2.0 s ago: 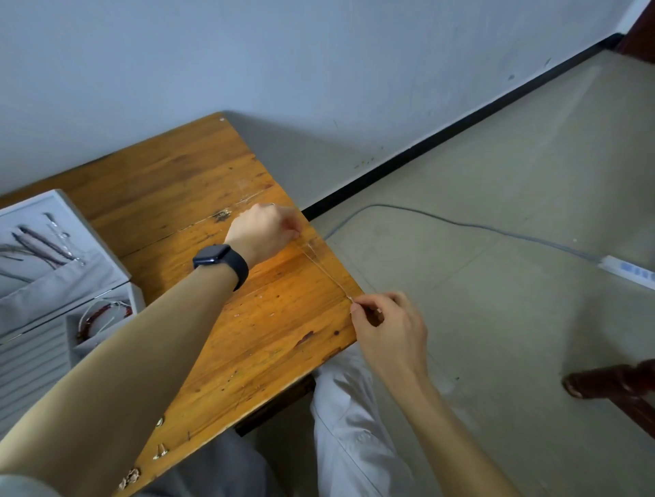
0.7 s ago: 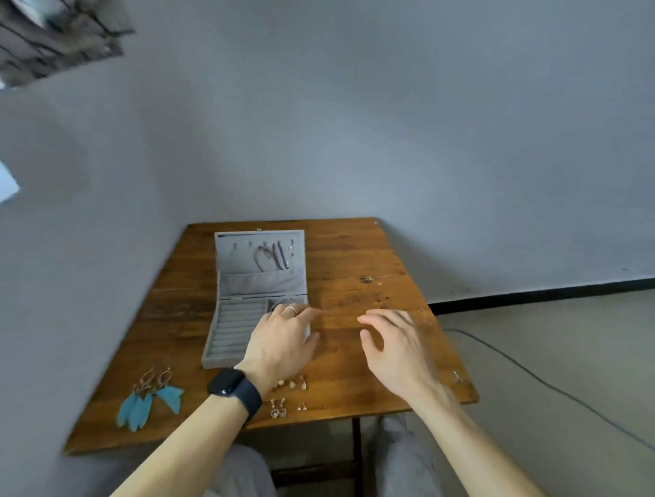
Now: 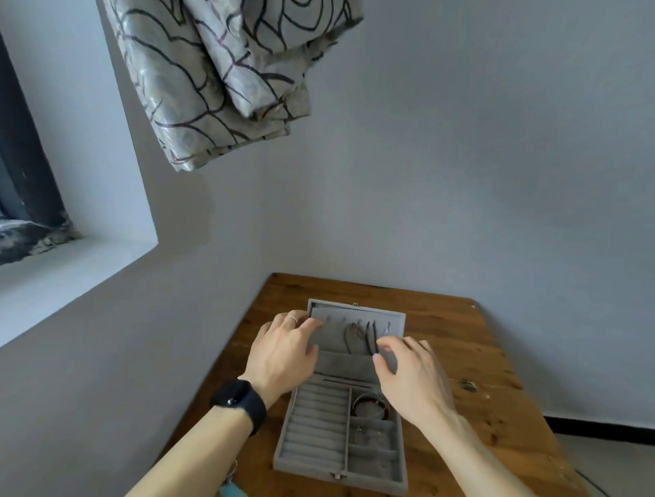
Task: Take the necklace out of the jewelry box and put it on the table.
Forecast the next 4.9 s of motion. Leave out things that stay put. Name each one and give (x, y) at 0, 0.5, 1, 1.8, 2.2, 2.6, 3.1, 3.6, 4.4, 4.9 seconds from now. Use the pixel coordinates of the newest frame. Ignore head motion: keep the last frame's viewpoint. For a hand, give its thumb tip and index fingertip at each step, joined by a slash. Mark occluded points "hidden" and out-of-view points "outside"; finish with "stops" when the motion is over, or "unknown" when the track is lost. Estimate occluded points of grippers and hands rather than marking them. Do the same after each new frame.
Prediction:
brown cord necklace with white disc pendant: (353, 337) (352, 337) (344, 314) (399, 291) (458, 358) (468, 368) (487, 438) (480, 482) (505, 484) (502, 488)
left hand: (315, 339)/(322, 311) (321, 317)/(322, 290) (320, 315)/(322, 290) (431, 238)/(435, 231) (470, 237)/(474, 233) (460, 290)/(461, 290) (468, 350)/(472, 363) (474, 389)/(471, 385) (516, 392)/(508, 386) (521, 391)/(505, 388)
right hand: (377, 349)/(377, 336) (359, 329)/(365, 329) (363, 282)/(364, 285) (423, 263)/(426, 246) (478, 279)/(467, 287) outside outside outside outside outside

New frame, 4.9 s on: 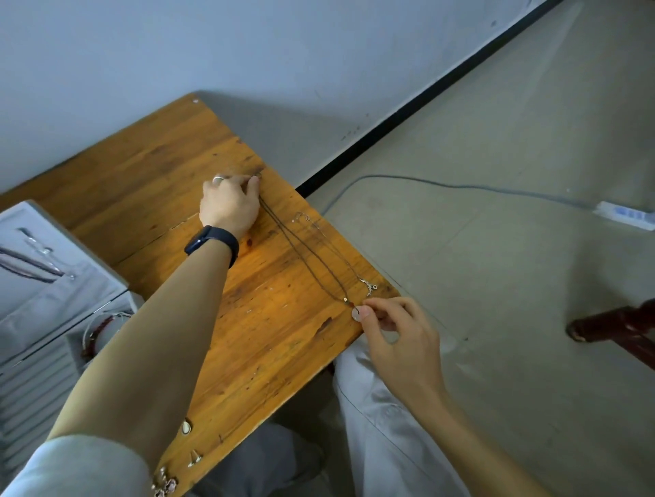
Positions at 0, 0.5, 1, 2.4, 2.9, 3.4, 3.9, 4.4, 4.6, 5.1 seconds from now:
brown cord necklace with white disc pendant: (307, 254) (312, 243) (307, 232) stops
dark red cord necklace: (26, 265) (26, 265) (26, 265) (4, 269) outside outside (94, 342) (137, 385) (152, 376) (239, 390)
left hand: (255, 175)/(251, 180) (256, 243)/(244, 219) (108, 363)/(95, 319) outside outside unknown
right hand: (362, 312)/(361, 309) (370, 327)/(357, 317) (194, 331)/(184, 312) (8, 249)/(7, 251) outside unknown

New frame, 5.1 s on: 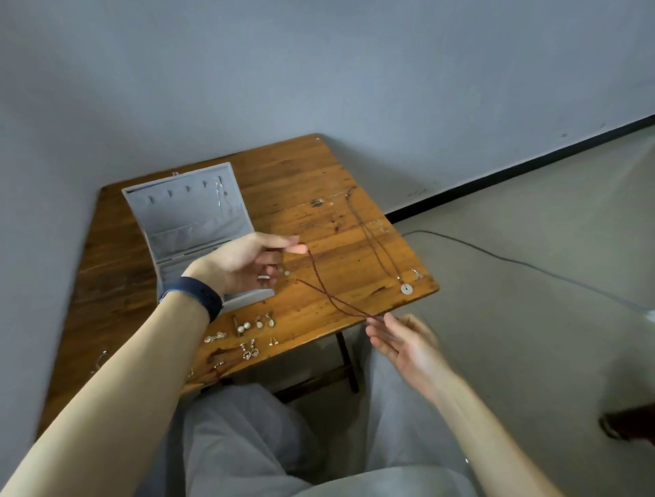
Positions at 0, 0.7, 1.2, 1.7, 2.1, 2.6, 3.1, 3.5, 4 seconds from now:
dark red cord necklace: (325, 292) (344, 286) (349, 280) (353, 265) (355, 264) (360, 264) (359, 264) (361, 264) (355, 238)
left hand: (300, 242)/(306, 249) (310, 218)/(310, 227) (323, 214)/(316, 218) (338, 202)/(335, 204) (338, 207)/(336, 206) (340, 209)/(336, 207) (340, 228)/(338, 217) (334, 227)/(340, 223) (302, 271)/(303, 252)
right hand: (383, 319)/(386, 322) (395, 338)/(390, 335) (406, 337)/(401, 329) (388, 295)/(385, 295) (388, 296)/(389, 293) (398, 307)/(400, 295) (386, 315)/(391, 299) (389, 319)/(392, 302) (363, 297)/(360, 286)

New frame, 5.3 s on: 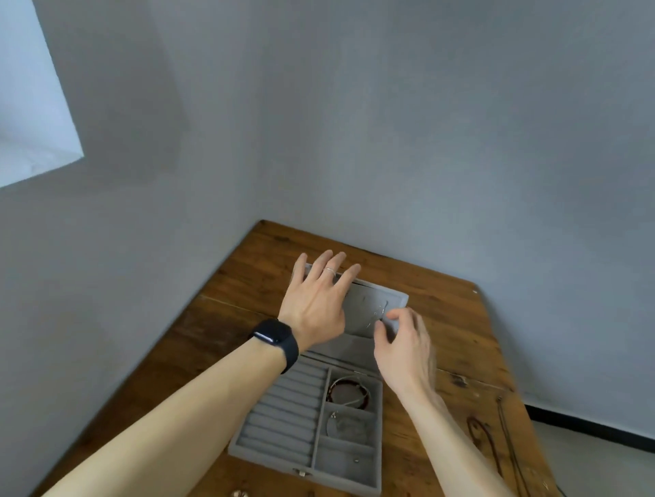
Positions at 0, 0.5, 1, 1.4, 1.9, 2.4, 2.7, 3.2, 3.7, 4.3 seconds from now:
silver chain necklace with pale oval pendant: (382, 313) (380, 318) (377, 321) (380, 317) (405, 284) (444, 304) (454, 383) (470, 429) (451, 494) outside
left hand: (337, 304)/(355, 258) (333, 304)/(340, 279) (330, 314)/(341, 282) (327, 317)/(342, 282) (325, 311)/(343, 276) (391, 288)/(405, 254) (493, 324)/(484, 311) (465, 337)/(461, 345) (443, 378)/(437, 385) (437, 395)/(431, 408)
right hand: (377, 323)/(386, 317) (385, 327)/(387, 324) (415, 291)/(410, 287) (424, 290)/(417, 288) (447, 255)/(444, 257) (477, 223)/(475, 227) (472, 287)/(472, 296) (491, 451)/(471, 447) outside outside

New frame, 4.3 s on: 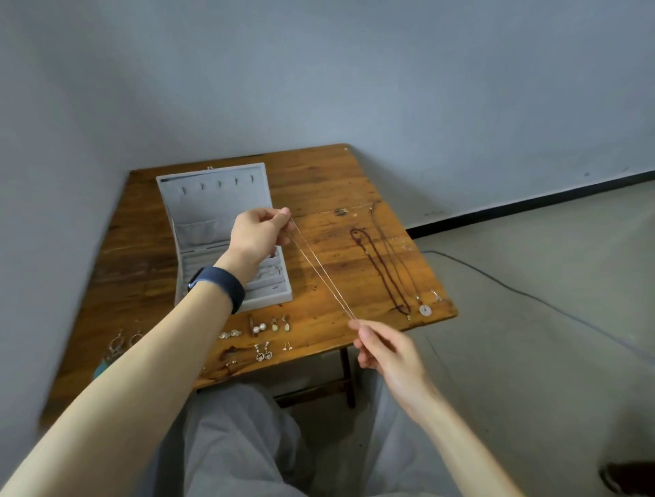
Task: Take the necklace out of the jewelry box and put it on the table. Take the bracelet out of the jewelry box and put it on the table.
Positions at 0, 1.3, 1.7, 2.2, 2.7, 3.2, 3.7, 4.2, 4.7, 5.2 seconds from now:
silver chain necklace with pale oval pendant: (322, 273) (373, 271) (374, 271) (374, 272) (378, 278) (376, 280) (376, 272) (341, 264) stops
left hand: (285, 206)/(289, 219) (350, 232)/(347, 232) (351, 232)/(348, 231) (351, 232)/(347, 230) (356, 253)/(351, 239) (358, 251)/(352, 240) (343, 250)/(339, 239) (274, 277)/(273, 264) (221, 279)/(214, 258) (220, 281)/(212, 255)
right hand: (362, 334)/(349, 324) (388, 317)/(389, 317) (386, 316)/(389, 320) (385, 319)/(391, 318) (383, 338)/(388, 316) (381, 343)/(388, 318) (383, 345)/(384, 321) (330, 310)/(326, 294) (282, 266)/(279, 254) (259, 244)/(272, 244)

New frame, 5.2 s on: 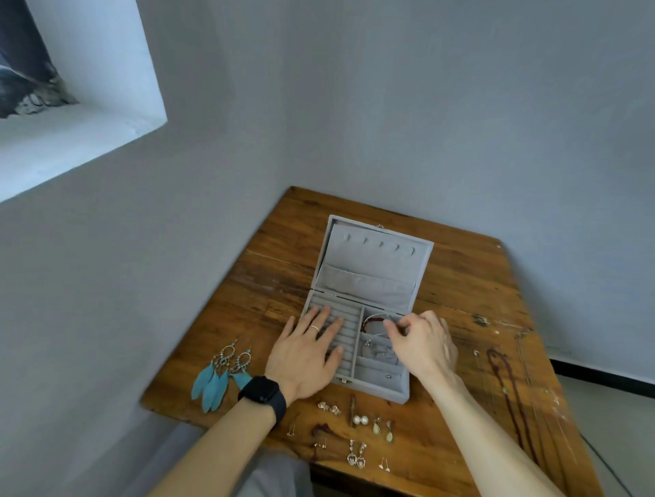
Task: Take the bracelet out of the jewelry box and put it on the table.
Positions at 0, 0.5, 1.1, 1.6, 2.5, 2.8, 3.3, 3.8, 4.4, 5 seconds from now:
silver bangle with red beads: (379, 324) (434, 323) (502, 450) (524, 476) (457, 343) (436, 342) (442, 343) (448, 347) stops
red braided bracelet: (377, 327) (377, 327) (384, 329) (387, 331) (337, 304) (336, 304) (336, 306) (443, 391) (457, 413) (439, 375)
left hand: (340, 343)/(341, 310) (344, 345)/(340, 316) (369, 319)/(368, 324) (376, 318)/(374, 323) (331, 311)/(331, 312) (332, 312)/(330, 311) (332, 311)/(333, 310) (434, 372)/(437, 379) (385, 362)/(388, 341) (339, 341)/(340, 314)
right hand: (389, 320)/(398, 323) (440, 326)/(435, 329) (509, 439)/(504, 444) (534, 471)/(528, 469) (467, 335)/(462, 334) (454, 336)/(449, 338) (468, 342)/(468, 340) (448, 400)/(444, 383) (470, 404)/(465, 393) (456, 370)/(459, 367)

